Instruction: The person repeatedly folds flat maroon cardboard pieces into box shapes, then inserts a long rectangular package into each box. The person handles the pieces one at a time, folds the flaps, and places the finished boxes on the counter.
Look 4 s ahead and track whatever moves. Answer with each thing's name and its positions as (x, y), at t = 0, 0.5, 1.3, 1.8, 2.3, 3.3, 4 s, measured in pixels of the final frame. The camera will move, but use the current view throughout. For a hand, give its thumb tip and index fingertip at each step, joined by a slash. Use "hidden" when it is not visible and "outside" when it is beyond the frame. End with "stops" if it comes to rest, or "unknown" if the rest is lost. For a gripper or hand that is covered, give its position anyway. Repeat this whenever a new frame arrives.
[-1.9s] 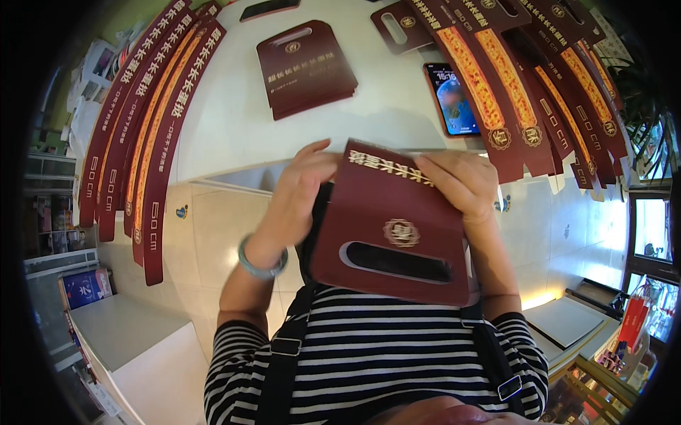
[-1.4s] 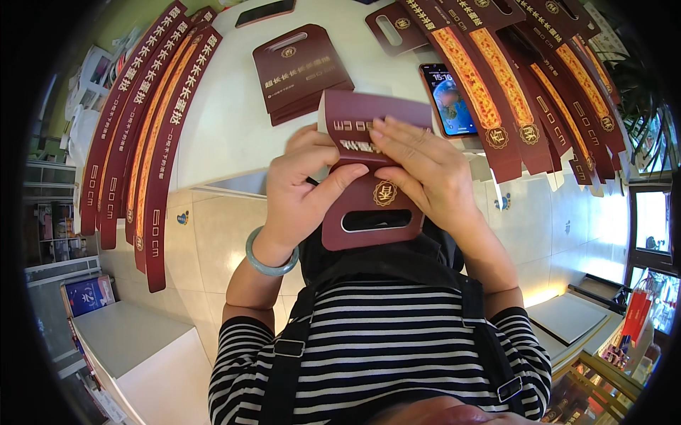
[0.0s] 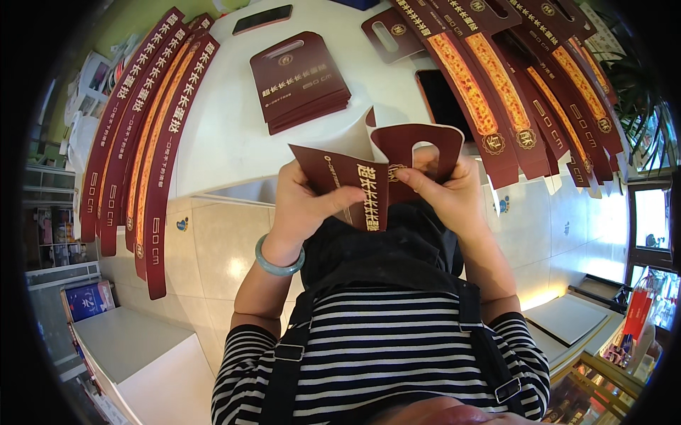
maroon cardboard handle sleeve: (375, 175) (362, 146) (406, 150) (406, 164) (353, 128) (299, 126) (299, 126)
long maroon egg tart box: (170, 130) (170, 130) (170, 130) (170, 130) (170, 130) (163, 144) (157, 299)
left hand: (358, 188)/(351, 164) (342, 141)/(334, 120) (390, 196)/(331, 123) (370, 199)/(351, 140) (326, 130)/(322, 113) (177, 148)/(155, 128) (185, 234)/(165, 142)
right hand: (398, 174)/(401, 164) (389, 199)/(405, 147) (409, 168)/(419, 164) (398, 183)/(405, 178) (379, 175)/(390, 138) (355, 153)/(388, 83) (340, 239)/(302, 143)

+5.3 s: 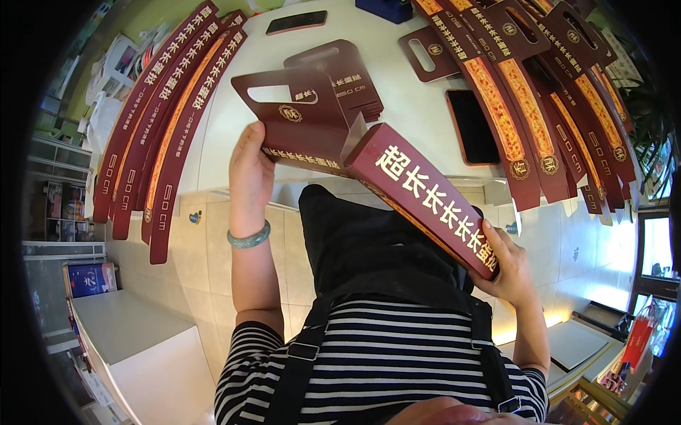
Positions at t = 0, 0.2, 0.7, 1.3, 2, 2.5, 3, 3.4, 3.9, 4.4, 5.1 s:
maroon cardboard handle sleeve: (300, 122) (303, 131) (293, 124) (294, 109) (344, 116) (464, 102) (531, 11) (521, 4) stops
long maroon egg tart box: (468, 239) (463, 237) (458, 239) (458, 231) (436, 204) (496, 134) (559, 68) (560, 77) stops
maroon cardboard handle sleeve: (338, 72) (338, 72) (338, 72) (338, 72) (338, 72) (338, 72) (338, 72) (322, 83) (322, 100) (353, 136) (393, 132)
left hand: (255, 121)/(270, 122) (244, 114)/(258, 115) (237, 98)/(251, 91) (229, 88)/(241, 73) (315, 101)/(324, 79) (371, 94)/(393, 77) (311, 125)/(286, 94) (303, 116)/(289, 96) (275, 130)/(274, 118) (360, 181)/(357, 121) (370, 182)/(381, 129)
right hand: (477, 270)/(484, 219) (479, 269)/(479, 219) (472, 270)/(473, 221) (474, 265)/(478, 216) (444, 256)/(471, 195) (506, 228)/(539, 176) (536, 76)/(557, 47) (361, 102)/(362, 74) (359, 120)/(345, 104) (349, 224)/(364, 129) (377, 212)/(402, 127)

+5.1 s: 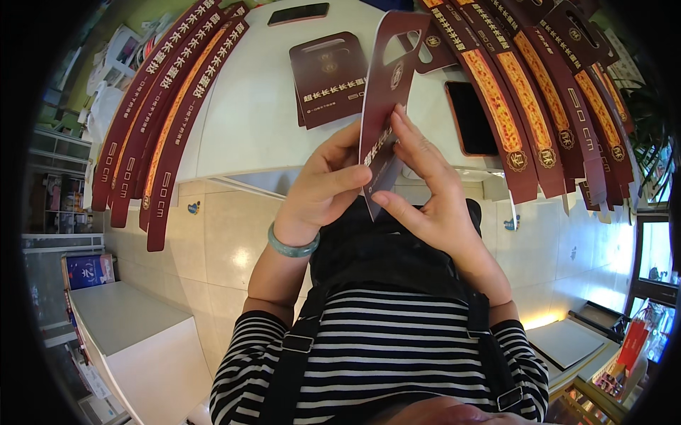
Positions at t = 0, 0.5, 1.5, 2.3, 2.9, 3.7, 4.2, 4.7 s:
maroon cardboard handle sleeve: (385, 112) (390, 103) (407, 163) (397, 168) (407, 169) (400, 162) (383, 156) (385, 148)
left hand: (365, 166)/(378, 116) (380, 164)/(384, 128) (292, 162)/(357, 112) (369, 164)/(372, 163) (305, 152)/(314, 77) (364, 170)/(356, 144) (378, 151)/(373, 131) (379, 137)/(366, 112)
right hand: (372, 197)/(397, 113) (376, 191)/(399, 112) (408, 197)/(404, 164) (405, 173)/(398, 140) (434, 163)/(422, 165) (438, 176)/(443, 170) (415, 185)/(428, 140) (417, 191)/(423, 156)

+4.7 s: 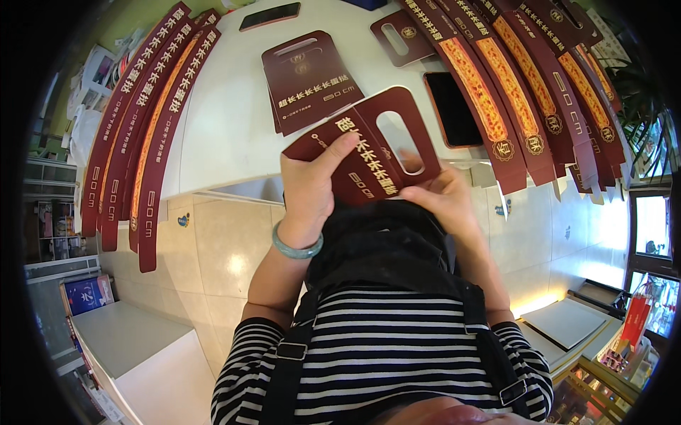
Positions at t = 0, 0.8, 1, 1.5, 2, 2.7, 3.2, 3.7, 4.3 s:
maroon cardboard handle sleeve: (364, 149) (413, 145) (410, 152) (359, 126) (332, 120) (280, 125) (319, 121) (264, 104) (269, 100)
long maroon egg tart box: (164, 127) (164, 127) (164, 127) (164, 127) (155, 137) (303, 144) (496, 188) (444, 218) (445, 234)
left hand: (356, 139)/(340, 113) (378, 198)/(366, 138) (365, 192)/(374, 151) (327, 141)/(313, 122) (173, 136)/(144, 127) (344, 205)/(297, 122) (291, 137)/(288, 132) (225, 123)/(241, 113) (206, 113)/(227, 97)
right hand: (401, 189)/(405, 153) (404, 172)/(417, 167) (401, 177)/(411, 170) (376, 170)/(382, 143) (354, 147)/(373, 94) (339, 170)/(377, 62) (513, 243)/(516, 186) (479, 249)/(455, 215) (475, 259)/(449, 230)

